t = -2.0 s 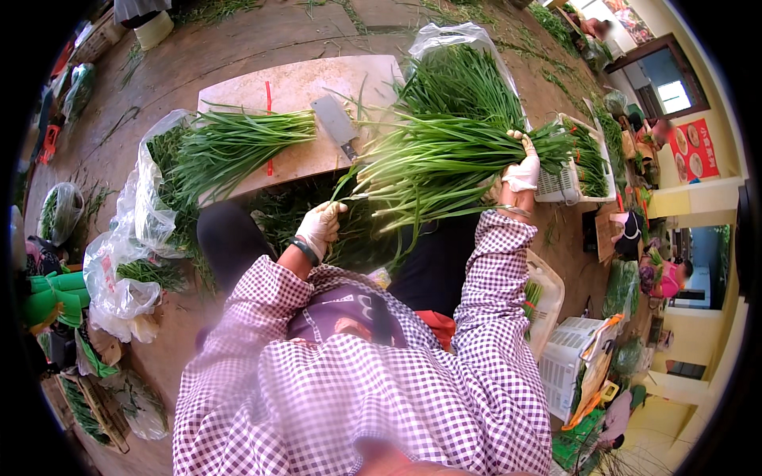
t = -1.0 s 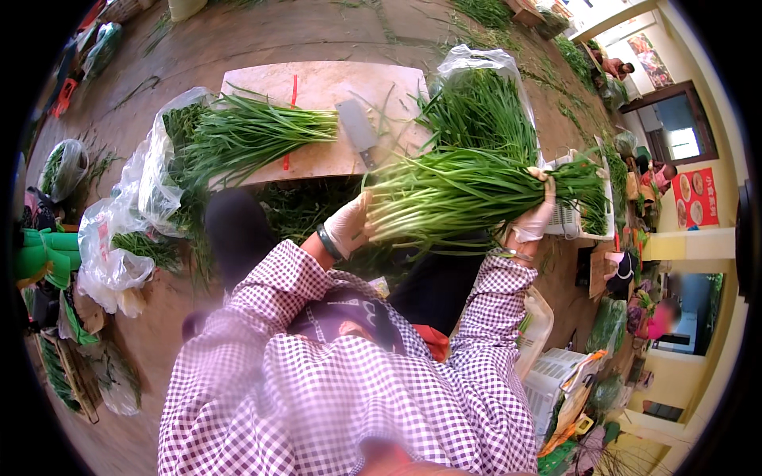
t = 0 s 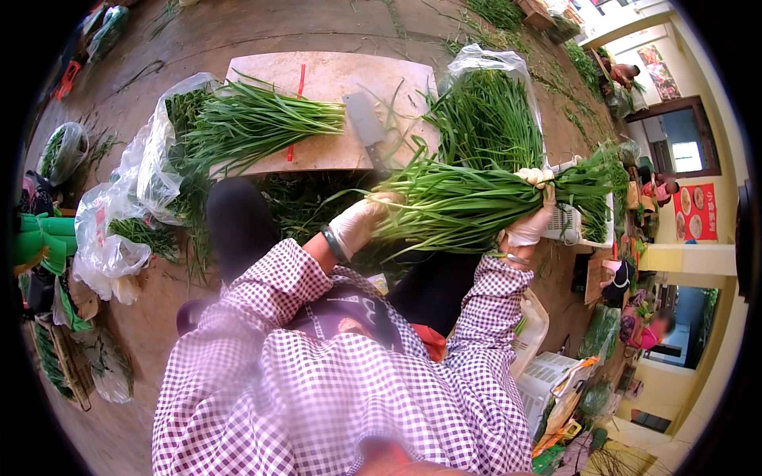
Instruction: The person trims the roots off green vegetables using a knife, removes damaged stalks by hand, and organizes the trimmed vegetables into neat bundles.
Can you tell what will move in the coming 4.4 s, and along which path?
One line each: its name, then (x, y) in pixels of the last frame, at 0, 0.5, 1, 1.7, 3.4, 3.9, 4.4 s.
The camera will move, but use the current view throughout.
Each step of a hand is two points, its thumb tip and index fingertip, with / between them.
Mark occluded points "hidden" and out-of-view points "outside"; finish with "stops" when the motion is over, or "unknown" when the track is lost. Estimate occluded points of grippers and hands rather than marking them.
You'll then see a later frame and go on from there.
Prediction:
large bunch of garlic chives: (482, 205) (479, 206) (483, 208) (500, 215) (489, 215) (482, 216) (477, 212)
left hand: (389, 202)/(407, 198) (394, 224)/(409, 208) (398, 230)/(410, 215) (359, 239)/(357, 241) (381, 206)/(392, 208) (401, 212)/(423, 198) (412, 204)/(416, 199)
right hand: (551, 186)/(549, 183) (549, 187)/(547, 185) (541, 186)/(539, 186) (573, 201)/(566, 205) (578, 201)/(573, 203) (558, 198)/(551, 200) (547, 189)/(539, 192)

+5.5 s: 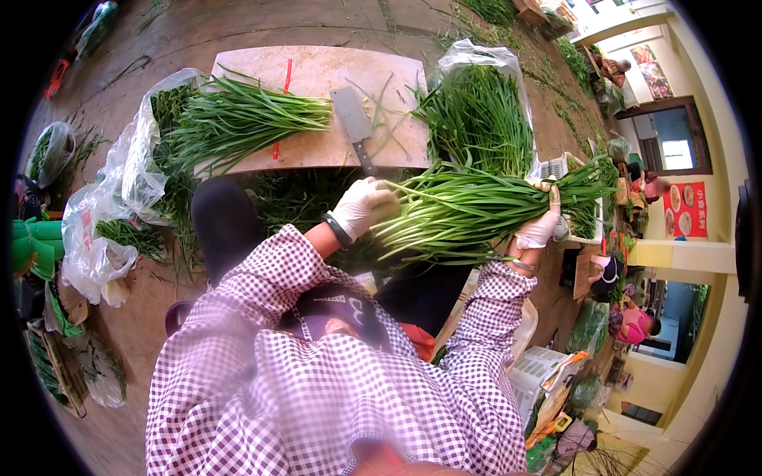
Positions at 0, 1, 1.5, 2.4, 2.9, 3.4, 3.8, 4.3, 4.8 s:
left hand: (394, 209)/(394, 204) (391, 202)/(391, 202) (407, 190)/(412, 193) (340, 214)/(335, 212) (404, 209)/(408, 214) (402, 221)/(401, 216) (367, 191)/(368, 198) (387, 194)/(389, 203) (395, 203)/(415, 206)
right hand: (553, 186)/(547, 190) (556, 189)/(549, 191) (550, 188)/(542, 193) (566, 197)/(558, 198) (556, 190)/(548, 193) (556, 191)/(547, 193) (566, 198)/(557, 199) (557, 192)/(547, 194) (548, 193)/(543, 192)

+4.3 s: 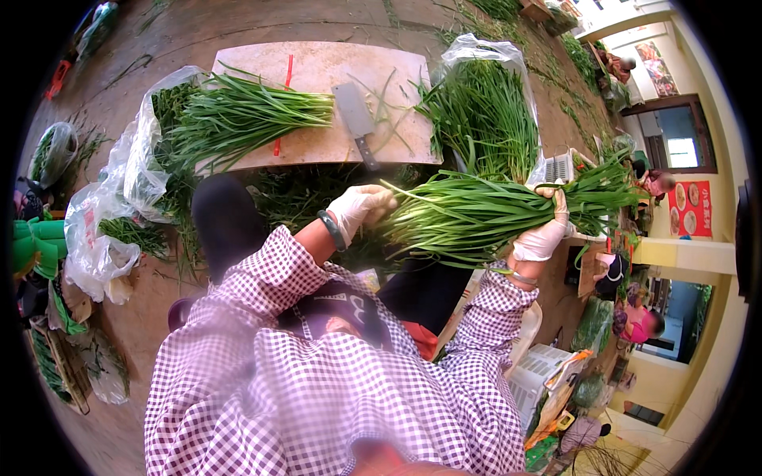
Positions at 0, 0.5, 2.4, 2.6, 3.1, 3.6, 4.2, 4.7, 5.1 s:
large bunch of garlic chives: (486, 214) (473, 215) (458, 200) (475, 206) (462, 203) (459, 204) (451, 209) stops
left hand: (389, 192)/(392, 201) (396, 202)/(417, 205) (373, 204)/(393, 199) (346, 208)/(352, 217) (384, 214)/(408, 210) (385, 219)/(408, 207) (372, 221)/(396, 211) (396, 239)/(411, 228) (399, 242)/(407, 223)
right hand: (563, 191)/(553, 194) (554, 192)/(548, 192) (539, 185)/(535, 183) (556, 195)/(552, 192) (539, 183)/(536, 181) (542, 182)/(537, 182) (535, 179)/(529, 182) (536, 186)/(528, 189) (529, 182)/(523, 183)

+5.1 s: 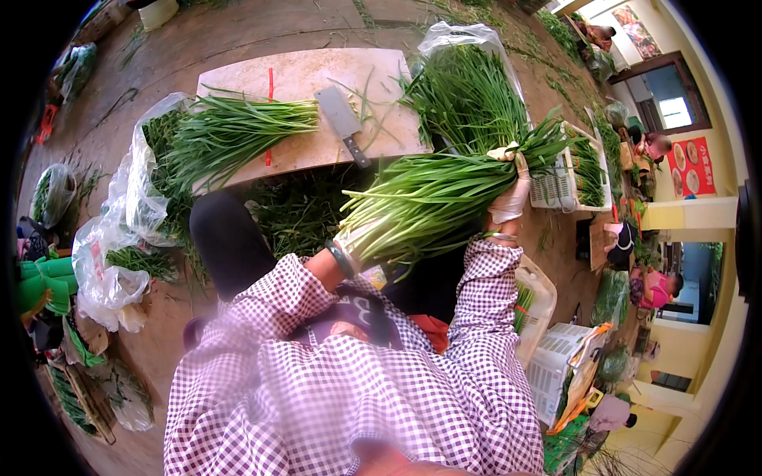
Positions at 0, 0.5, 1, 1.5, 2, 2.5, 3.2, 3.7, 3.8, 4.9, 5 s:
large bunch of garlic chives: (443, 194) (465, 191) (465, 189) (456, 190) (464, 189) (459, 180) (447, 182) (440, 175) (440, 175) (450, 170) (448, 169)
left hand: (396, 231)/(402, 212) (377, 255)/(379, 256) (366, 224)/(376, 194) (372, 213)/(374, 207) (374, 219)/(371, 210) (394, 206)/(403, 208) (388, 209)/(401, 200) (374, 210)/(398, 202) (363, 209)/(391, 202) (387, 212)/(397, 208) (385, 209)/(393, 204)
right hand: (519, 154)/(513, 156) (542, 158)/(536, 161) (538, 155)/(531, 156) (529, 148)/(521, 152) (538, 155)/(531, 155) (529, 156)/(523, 153) (524, 157)/(517, 154) (520, 152)/(514, 150) (518, 152)/(513, 150) (526, 151)/(522, 146) (525, 148)/(520, 145)

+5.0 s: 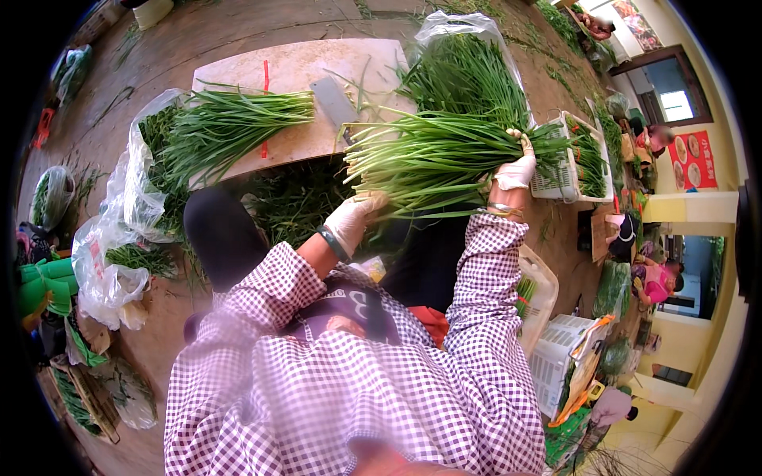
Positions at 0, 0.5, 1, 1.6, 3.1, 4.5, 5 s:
large bunch of garlic chives: (446, 157) (449, 157) (439, 156) (437, 156) (450, 155) (468, 172) (466, 174)
left hand: (382, 198)/(391, 193) (384, 205)/(393, 197) (394, 218)/(395, 208) (388, 219)/(391, 217) (388, 210)/(390, 202) (354, 182)/(365, 179) (342, 180)/(347, 187)
right hand: (525, 135)/(519, 132) (527, 136)/(522, 132) (517, 132)/(512, 130) (515, 127)/(508, 125) (525, 133)/(520, 129) (548, 153)/(544, 152) (548, 153)/(544, 154)

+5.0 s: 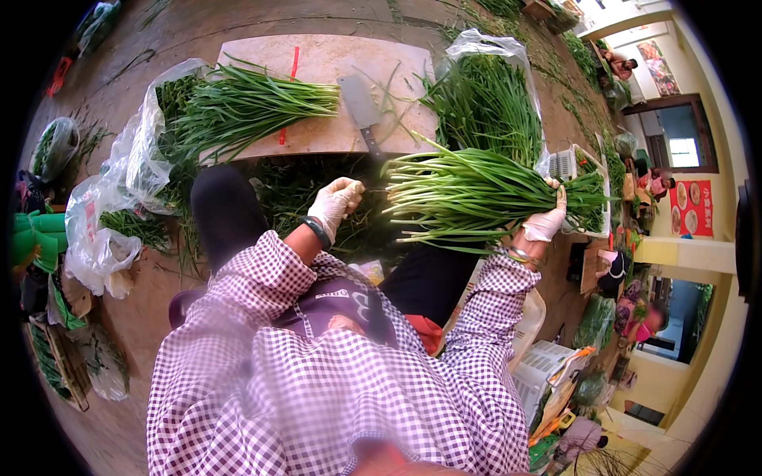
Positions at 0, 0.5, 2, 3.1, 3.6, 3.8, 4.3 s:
large bunch of garlic chives: (479, 194) (477, 197) (465, 210) (459, 202) (474, 193) (471, 190) (463, 192)
left hand: (358, 181)/(361, 189) (349, 178)/(348, 185) (380, 175)/(380, 168) (382, 199)/(385, 209) (336, 178)/(339, 192) (380, 209)/(391, 202) (396, 202)/(401, 190)
right hand: (560, 186)/(556, 186) (555, 185)/(550, 183) (540, 183)/(533, 181) (536, 183)/(531, 181) (550, 180)/(547, 178) (547, 178)/(544, 175) (537, 172)/(533, 170)

